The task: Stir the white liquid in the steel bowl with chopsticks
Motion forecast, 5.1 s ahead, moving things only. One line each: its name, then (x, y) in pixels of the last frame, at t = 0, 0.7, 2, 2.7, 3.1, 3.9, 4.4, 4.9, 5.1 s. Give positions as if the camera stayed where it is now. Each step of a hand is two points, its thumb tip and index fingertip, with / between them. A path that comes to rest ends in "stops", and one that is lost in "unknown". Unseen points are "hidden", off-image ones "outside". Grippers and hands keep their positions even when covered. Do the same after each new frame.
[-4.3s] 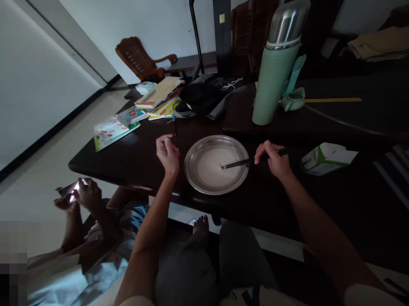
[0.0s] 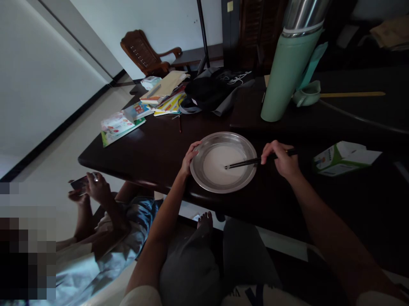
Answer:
pair of black chopsticks: (261, 160) (257, 156) (262, 157) (250, 158) (249, 159) (249, 160) (251, 158) (259, 155) (255, 162)
right hand: (272, 141)/(261, 158) (266, 143)/(256, 156) (272, 141)/(260, 156) (258, 149)/(249, 160) (257, 149)/(249, 160) (258, 148)/(250, 160) (259, 146)/(251, 158) (268, 140)/(257, 155) (266, 144)/(256, 159)

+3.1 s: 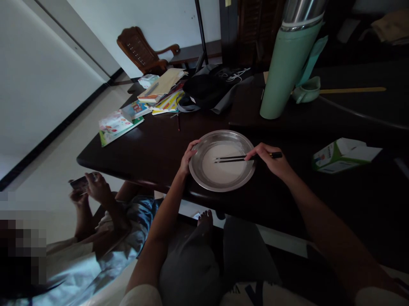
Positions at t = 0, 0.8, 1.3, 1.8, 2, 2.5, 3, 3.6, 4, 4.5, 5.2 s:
pair of black chopsticks: (249, 157) (249, 159) (251, 156) (259, 154) (255, 160) (248, 159) (252, 155) (262, 156) (262, 155) (258, 157) (257, 154)
right hand: (256, 147)/(248, 158) (258, 147)/(250, 158) (259, 144)/(251, 157) (268, 138)/(257, 153) (265, 142)/(256, 157) (257, 146)/(250, 158) (260, 144)/(251, 156) (274, 137)/(261, 153) (273, 137)/(260, 153) (267, 141)/(256, 156) (265, 141)/(256, 154)

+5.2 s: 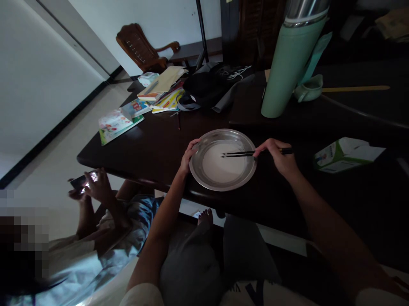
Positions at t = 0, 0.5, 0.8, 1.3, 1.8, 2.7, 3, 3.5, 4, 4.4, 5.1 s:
pair of black chopsticks: (258, 153) (260, 153) (248, 156) (253, 153) (260, 153) (263, 154) (253, 155) (260, 154) (263, 154) (260, 153) (252, 157)
right hand: (265, 140)/(256, 154) (270, 137)/(259, 152) (256, 147)/(249, 157) (261, 144)/(251, 156) (269, 140)/(258, 155) (274, 137)/(261, 153) (262, 144)/(253, 156) (270, 139)/(259, 155) (274, 138)/(261, 154) (270, 139)/(258, 154) (260, 144)/(252, 157)

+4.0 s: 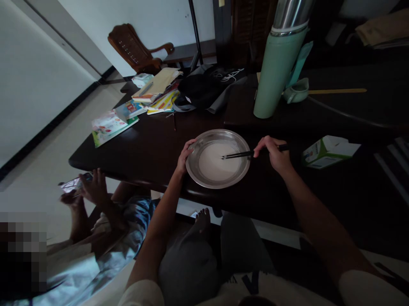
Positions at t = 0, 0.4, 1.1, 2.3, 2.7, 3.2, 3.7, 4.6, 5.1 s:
pair of black chopsticks: (255, 152) (252, 151) (244, 155) (248, 157) (250, 156) (244, 157) (244, 154) (246, 153) (250, 152)
right hand: (264, 137)/(253, 152) (260, 138)/(251, 152) (251, 143)/(245, 155) (256, 141)/(248, 155) (259, 140)/(249, 155) (252, 144)/(244, 158) (252, 143)/(244, 155) (253, 142)/(246, 155) (258, 139)/(249, 153)

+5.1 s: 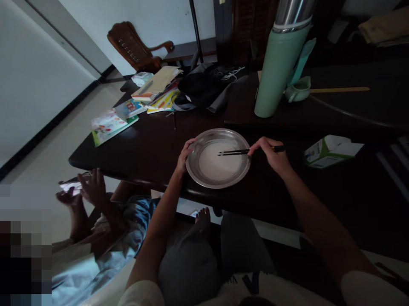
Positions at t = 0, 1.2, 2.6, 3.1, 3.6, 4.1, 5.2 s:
pair of black chopsticks: (251, 151) (245, 154) (250, 152) (252, 155) (250, 157) (246, 158) (251, 154)
right hand: (259, 138)/(250, 153) (252, 144)/(245, 157) (257, 141)/(249, 155) (260, 141)/(250, 157) (257, 142)/(249, 158) (252, 144)/(246, 159) (257, 140)/(250, 155)

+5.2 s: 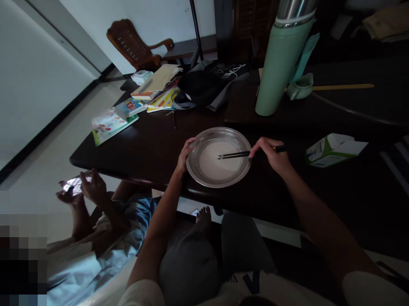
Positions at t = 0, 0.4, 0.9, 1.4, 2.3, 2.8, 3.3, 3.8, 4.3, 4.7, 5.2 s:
pair of black chopsticks: (252, 153) (248, 153) (253, 154) (253, 156) (251, 155) (249, 157) (242, 158) (243, 155) (245, 154) (242, 156) (248, 153)
right hand: (258, 139)/(251, 154) (254, 141)/(247, 155) (259, 140)/(251, 155) (260, 140)/(252, 156) (258, 141)/(250, 156) (255, 143)/(247, 157) (248, 148)/(241, 160) (248, 146)/(242, 157) (249, 146)/(244, 158) (248, 147)/(244, 154) (250, 146)/(245, 149)

